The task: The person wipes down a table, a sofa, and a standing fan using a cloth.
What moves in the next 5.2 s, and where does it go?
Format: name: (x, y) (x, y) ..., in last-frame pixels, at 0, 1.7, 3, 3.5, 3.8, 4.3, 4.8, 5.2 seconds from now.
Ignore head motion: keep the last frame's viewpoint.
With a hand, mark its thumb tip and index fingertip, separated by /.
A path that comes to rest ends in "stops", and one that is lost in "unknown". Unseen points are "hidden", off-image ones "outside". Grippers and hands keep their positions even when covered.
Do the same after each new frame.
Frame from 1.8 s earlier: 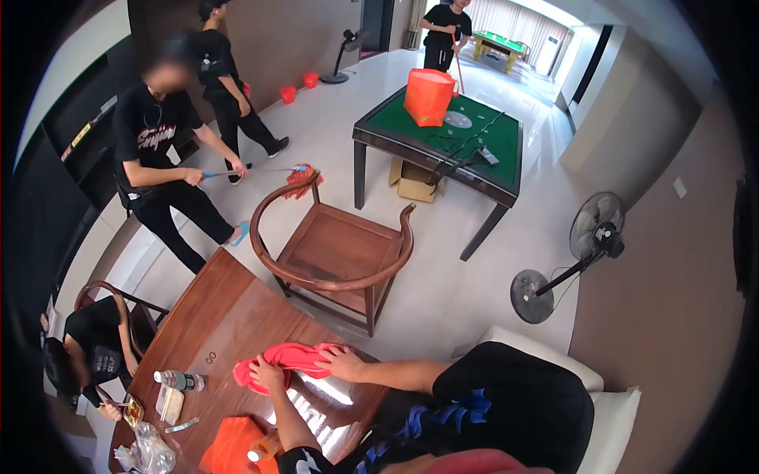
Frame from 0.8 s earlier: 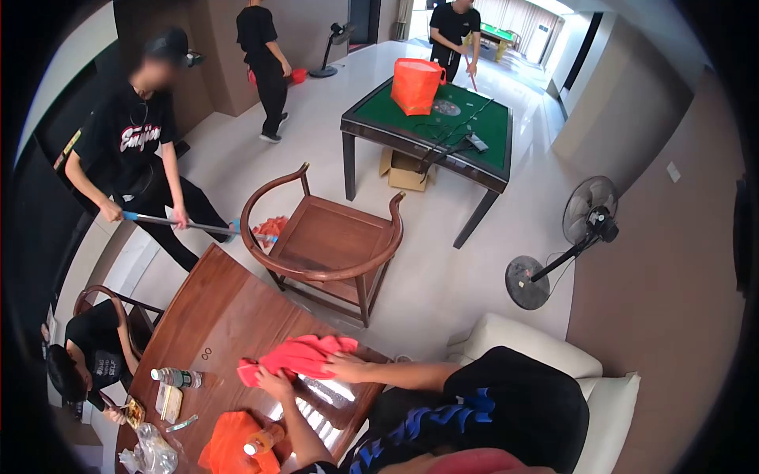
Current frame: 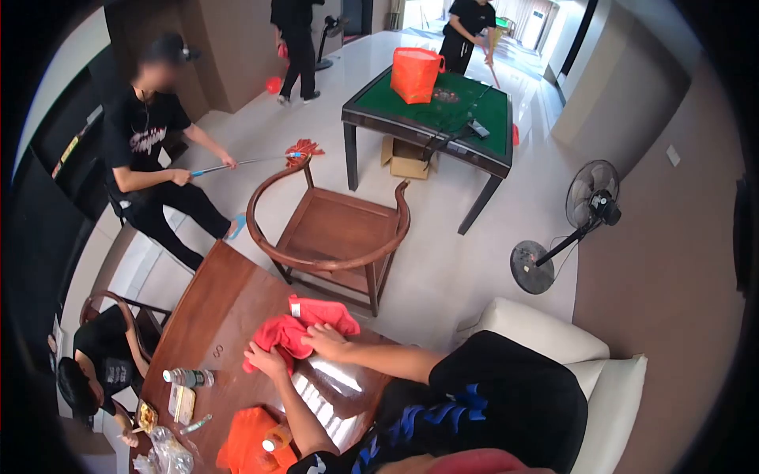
red cleaning cloth: (302, 329) hidden (325, 344) (294, 324) (292, 327) (307, 336) (314, 331) (330, 333)

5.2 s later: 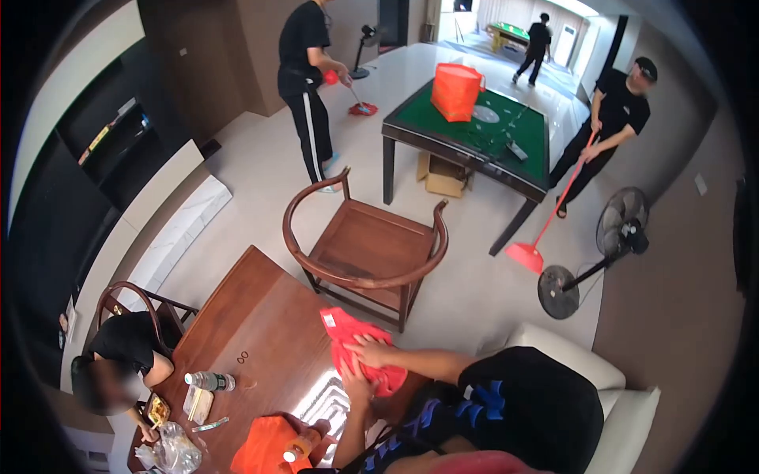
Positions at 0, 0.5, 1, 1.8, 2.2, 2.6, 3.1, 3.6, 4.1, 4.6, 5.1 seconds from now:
red cleaning cloth: (362, 351) (399, 368) (369, 343) (358, 348) (390, 369) (369, 351) (405, 367) (407, 396) (357, 452) outside outside
left hand: (383, 380)/(352, 355) (397, 393)/(399, 377) (362, 362)/(346, 344) (344, 358)/(332, 360) (387, 396)/(367, 385) (366, 368)/(349, 362) (406, 382)/(385, 377) (393, 415)/(372, 413) outside/(323, 473) outside outside
right hand: (358, 360)/(347, 345) (413, 389)/(398, 377) (371, 362)/(359, 338) (365, 349)/(358, 338) (404, 380)/(403, 373) (385, 348)/(384, 342) (422, 367)/(422, 357) (408, 399)/(408, 390) (349, 461)/(349, 451) outside outside

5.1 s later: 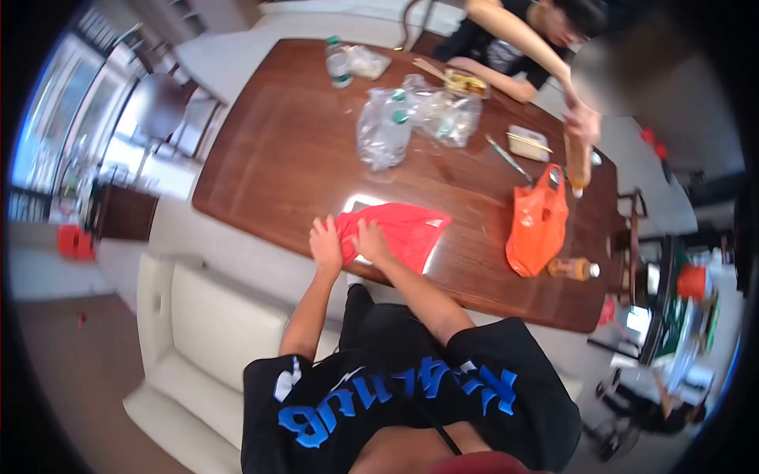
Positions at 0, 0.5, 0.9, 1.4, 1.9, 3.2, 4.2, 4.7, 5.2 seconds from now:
red cleaning cloth: (394, 232) (435, 253) (449, 208) (430, 243) (303, 218) (295, 57) (264, 165) (289, 123) (274, 165)
left hand: (337, 233)/(334, 221) (399, 264)/(405, 237) (458, 225)/(460, 190) (423, 271)/(434, 252) (304, 233)/(286, 207) (289, 71)/(293, 59) (239, 173)/(250, 157) (270, 134)/(277, 116) (240, 185)/(248, 177)
right hand: (357, 237)/(367, 228) (406, 262)/(414, 256) (441, 243)/(454, 228) (432, 278)/(442, 265) (324, 247)/(322, 228) (293, 73)/(302, 64) (287, 190)/(295, 173) (287, 150)/(302, 136) (284, 170)/(301, 155)

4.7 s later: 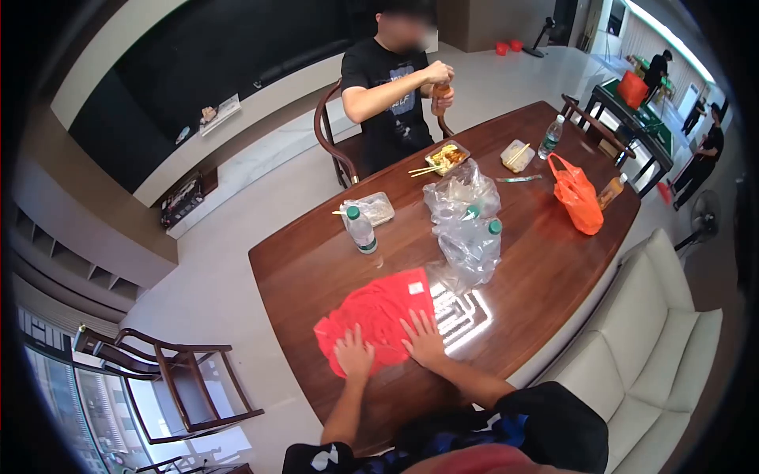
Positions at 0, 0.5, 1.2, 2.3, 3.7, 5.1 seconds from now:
red cleaning cloth: (377, 321) (405, 363) (392, 366) (395, 368) (355, 342) (367, 359)
left hand: (367, 345)/(357, 327) (388, 405)/(388, 393) (382, 402)/(375, 391) (376, 398)/(370, 390) (356, 360)/(347, 355) (365, 375)/(356, 367)
right hand: (405, 342)/(404, 320) (424, 357)/(425, 333) (423, 373)/(418, 352) (425, 379)/(421, 358) (381, 365)/(379, 347) (391, 360)/(388, 336)

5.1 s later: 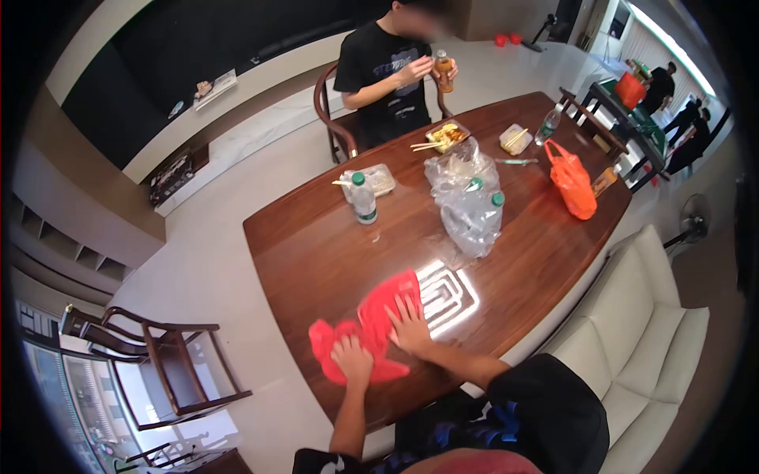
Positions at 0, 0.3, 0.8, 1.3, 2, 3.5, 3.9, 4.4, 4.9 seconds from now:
red cleaning cloth: (366, 331) (345, 302) (381, 342) (369, 323) (358, 297) (400, 362) (370, 333) (392, 365) (353, 311)
left hand: (363, 349)/(355, 340) (335, 314)/(329, 307) (377, 366)/(372, 358) (373, 356)/(364, 348) (349, 317)/(343, 310) (399, 401)/(381, 386) (387, 358)/(369, 337) (405, 402)/(394, 381) (367, 344)/(355, 326)
right hand: (390, 332)/(388, 307) (369, 313)/(369, 289) (422, 361)/(417, 340) (400, 347)/(401, 326) (377, 314)/(382, 290) (443, 371)/(439, 353) (381, 345)/(376, 316) (416, 381)/(409, 356) (369, 327)/(361, 302)

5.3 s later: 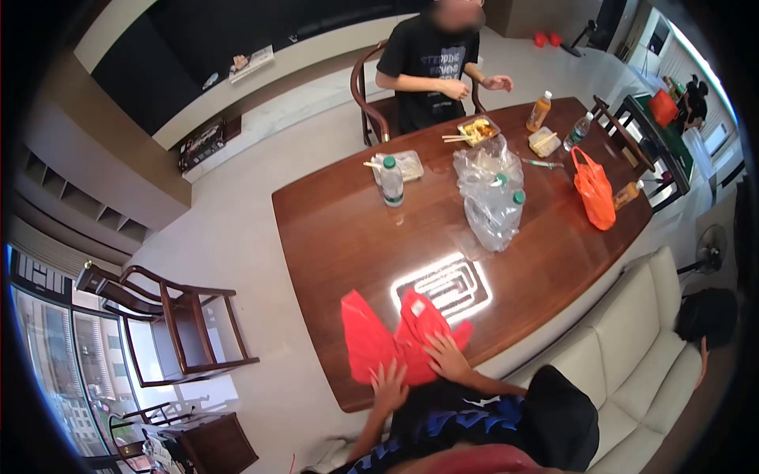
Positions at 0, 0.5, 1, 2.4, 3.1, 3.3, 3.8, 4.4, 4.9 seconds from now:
red cleaning cloth: (401, 344) (382, 295) (396, 333) (379, 317) (388, 313) (387, 292) (429, 349) (382, 289) (409, 352)
left hand: (406, 384)/(404, 363) (387, 319)/(382, 307) (419, 389)/(410, 370) (394, 329)/(382, 313) (376, 336)/(376, 311) (366, 293)/(364, 283) (413, 377)/(403, 361) (355, 295)/(356, 279) (389, 384)/(384, 373)
right hand: (427, 359)/(422, 343) (402, 315)/(399, 299) (421, 352)/(412, 333) (416, 315)/(412, 314) (422, 335)/(420, 328) (411, 302)/(416, 295) (475, 357)/(467, 341) (409, 325)/(404, 309) (445, 343)/(448, 344)

